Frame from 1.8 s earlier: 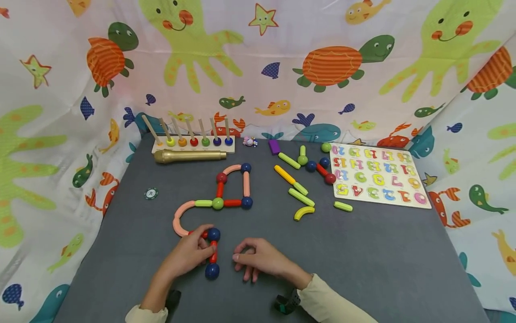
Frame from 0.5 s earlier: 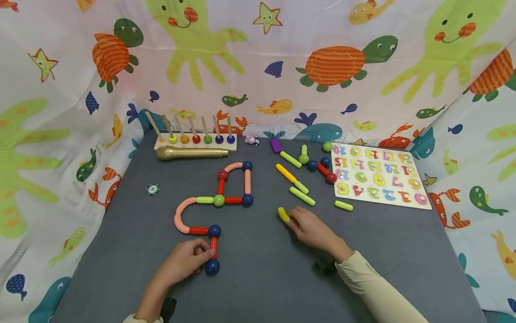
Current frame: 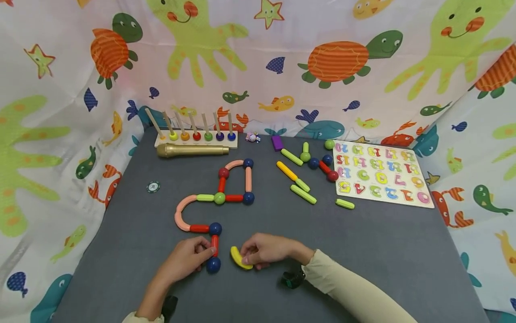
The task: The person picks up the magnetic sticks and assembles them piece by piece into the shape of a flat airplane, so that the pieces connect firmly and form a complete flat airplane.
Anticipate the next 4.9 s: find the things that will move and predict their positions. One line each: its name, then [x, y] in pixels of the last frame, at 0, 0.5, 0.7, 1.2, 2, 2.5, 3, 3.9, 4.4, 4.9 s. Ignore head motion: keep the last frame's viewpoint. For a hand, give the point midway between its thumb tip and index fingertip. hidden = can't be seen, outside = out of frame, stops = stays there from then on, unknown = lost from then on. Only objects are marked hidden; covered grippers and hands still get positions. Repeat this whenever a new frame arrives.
curved yellow magnetic stick: [238, 259] [221, 282] [221, 281] [224, 282] [225, 281] [228, 282] [228, 283] [227, 281] [229, 278] [230, 275]
dark blue magnetic ball: [314, 163] [314, 163] [314, 163] [314, 163] [314, 163] [314, 163] [309, 165] [301, 169] [261, 236] [248, 267]
left hand: [217, 249] [217, 249] [217, 249] [217, 249] [226, 275] [227, 282] [231, 285] [230, 284] [233, 282] [235, 279]
right hand: [246, 262] [231, 284] [232, 286] [237, 285] [239, 285] [259, 230] [312, 159] [297, 171] [261, 235] [247, 270]

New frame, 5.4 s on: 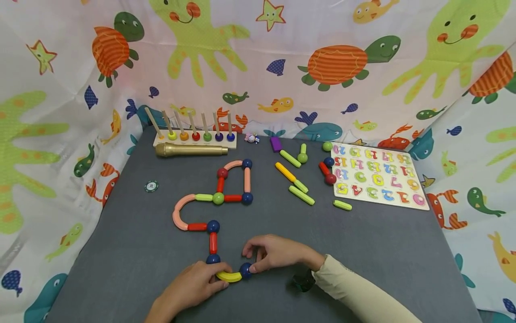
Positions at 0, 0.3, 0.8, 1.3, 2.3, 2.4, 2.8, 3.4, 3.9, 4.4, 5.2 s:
long light green magnetic stick: [302, 195] [302, 195] [301, 196] [285, 207] [247, 250] stops
red magnetic ball: [331, 179] [331, 179] [331, 179] [331, 179] [331, 179] [331, 179] [331, 179] [331, 179] hidden hidden [319, 177]
short red magnetic stick: [324, 169] [324, 169] [324, 169] [324, 169] [324, 169] [324, 169] [324, 169] [324, 169] [324, 169] [324, 170] [291, 168]
right hand: [250, 260] [286, 222] [305, 201] [288, 212] [250, 253] [250, 253] [248, 253] [251, 255] [308, 185] [328, 177] [311, 176]

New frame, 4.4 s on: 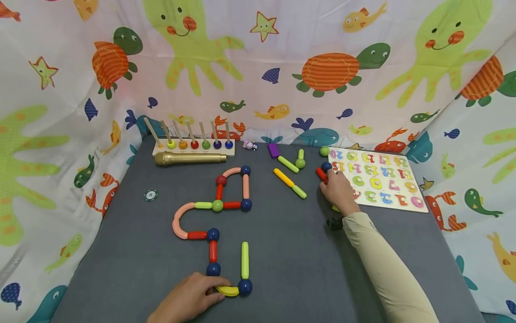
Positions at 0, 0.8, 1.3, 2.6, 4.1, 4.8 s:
red magnetic ball: hidden [316, 181] [264, 209] [245, 233] stops
short red magnetic stick: [321, 174] [288, 173] stops
short light green magnetic stick: [335, 208] [335, 208] [335, 208] [335, 208] [334, 205] [255, 214]
left hand: [232, 294] [231, 293] [234, 282] [247, 257] [218, 249] [216, 249]
right hand: [326, 181] [309, 180] [257, 210] [246, 232] [340, 209] [262, 219]

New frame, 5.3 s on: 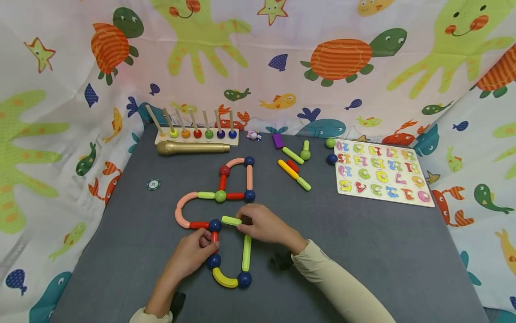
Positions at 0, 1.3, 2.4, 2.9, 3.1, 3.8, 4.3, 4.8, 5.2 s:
long yellow magnetic stick: [288, 170] [288, 170] [288, 170] [288, 170] [288, 170] [288, 170] [282, 163] [286, 160] [296, 152]
right hand: [239, 225] [248, 227] [247, 228] [248, 226] [250, 225] [279, 173] [286, 168] [290, 164] [299, 155]

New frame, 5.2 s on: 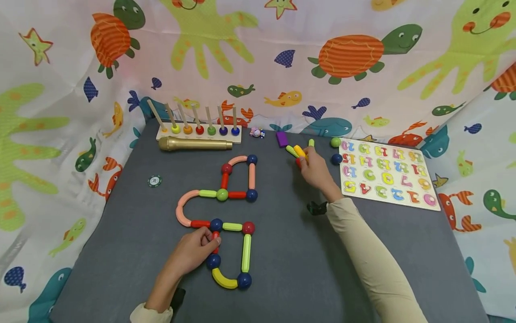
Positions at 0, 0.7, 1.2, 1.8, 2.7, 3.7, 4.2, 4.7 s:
long yellow magnetic stick: [301, 153] [305, 161] [282, 202] [269, 227] stops
long light green magnetic stick: [293, 151] [293, 151] [293, 151] [293, 151] [293, 151] [293, 152] [302, 138] [308, 134]
right hand: [304, 155] [306, 164] [282, 203] [269, 229] [271, 227] [301, 158] [303, 143] [307, 136]

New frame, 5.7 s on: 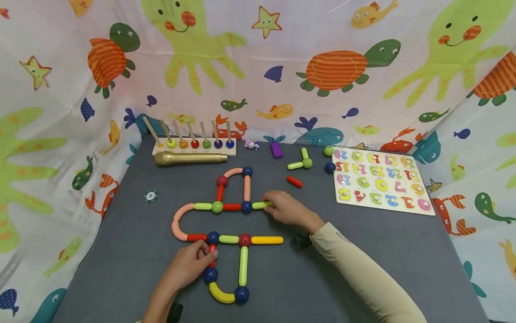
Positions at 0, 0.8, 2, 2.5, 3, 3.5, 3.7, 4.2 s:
dark blue magnetic ball: [330, 167] [330, 167] [330, 167] [330, 167] [327, 168] [324, 169] [321, 176] [299, 198]
left hand: [217, 253] [217, 253] [217, 253] [217, 253] [217, 252] [217, 252] [217, 254] [226, 237]
right hand: [264, 206] [271, 206] [271, 207] [291, 183] [317, 158] [323, 172] [316, 176] [296, 198]

